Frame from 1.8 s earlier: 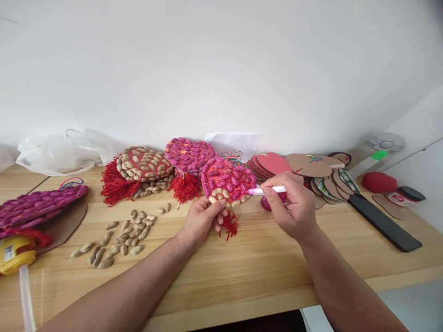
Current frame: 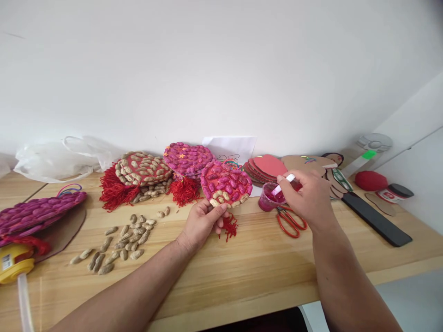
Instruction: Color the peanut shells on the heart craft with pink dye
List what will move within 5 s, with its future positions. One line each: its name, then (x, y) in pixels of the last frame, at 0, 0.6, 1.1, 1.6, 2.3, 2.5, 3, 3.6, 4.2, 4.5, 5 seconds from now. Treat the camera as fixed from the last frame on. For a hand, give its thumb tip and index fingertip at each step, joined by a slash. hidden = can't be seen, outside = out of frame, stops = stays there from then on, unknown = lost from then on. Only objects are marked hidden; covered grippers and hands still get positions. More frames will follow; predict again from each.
white brush pen with pink tip: (282, 184) (291, 181) (296, 178) (259, 198) (257, 199) (258, 199) (259, 196) (258, 196) (261, 196) (260, 196) (256, 197)
left hand: (231, 204)/(224, 212) (231, 205)/(224, 212) (229, 201)/(225, 212) (234, 207)/(232, 217) (233, 207)/(230, 216) stops
right hand: (280, 178)/(282, 185) (291, 172)/(291, 180) (298, 170)/(293, 175) (258, 197)/(255, 197) (257, 198)/(255, 200) (257, 198)/(255, 200) (258, 196)/(256, 197) (256, 197)/(253, 198) (259, 197)/(256, 197) (258, 196)/(255, 196) (255, 199)/(253, 198)

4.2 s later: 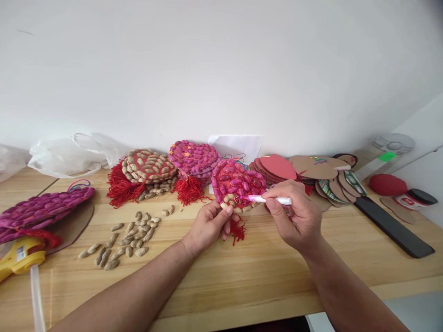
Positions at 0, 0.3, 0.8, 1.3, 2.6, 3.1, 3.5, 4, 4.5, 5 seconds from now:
right hand: (267, 200)/(264, 200) (266, 199)/(262, 199) (263, 202)/(260, 201) (260, 204)/(259, 205) stops

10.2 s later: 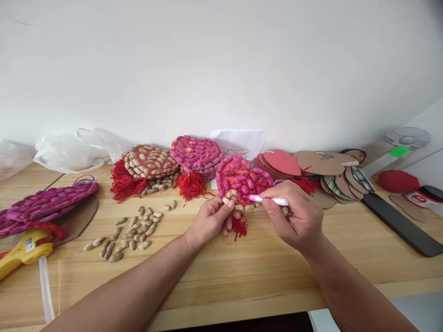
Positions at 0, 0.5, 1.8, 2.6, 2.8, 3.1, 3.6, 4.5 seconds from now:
white brush pen with pink tip: (268, 200) (262, 200) (267, 200) (292, 183) (288, 185) (302, 180) (276, 196) (259, 205)
right hand: (264, 201)/(262, 200) (259, 202)/(257, 201) (266, 201)/(263, 201) (290, 175)/(292, 183) (284, 179)/(288, 187) (302, 170)/(302, 179) (276, 195)/(273, 196) (257, 207)/(255, 207)

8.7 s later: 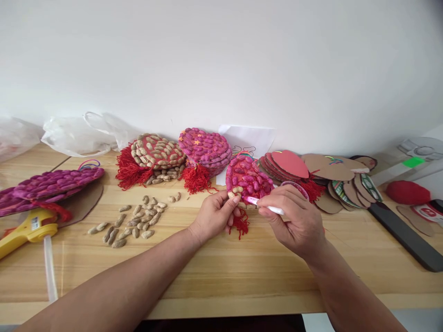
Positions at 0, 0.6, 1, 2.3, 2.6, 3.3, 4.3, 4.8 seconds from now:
white brush pen with pink tip: (264, 206) (263, 206) (270, 206) (276, 205) (271, 203) (269, 204) (266, 206) (273, 200)
right hand: (262, 208)/(260, 207) (261, 210)/(259, 210) (267, 207)/(265, 209) (272, 204)/(271, 204) (268, 205)/(266, 202) (266, 206)/(264, 203) (263, 209)/(260, 208) (271, 202)/(267, 199)

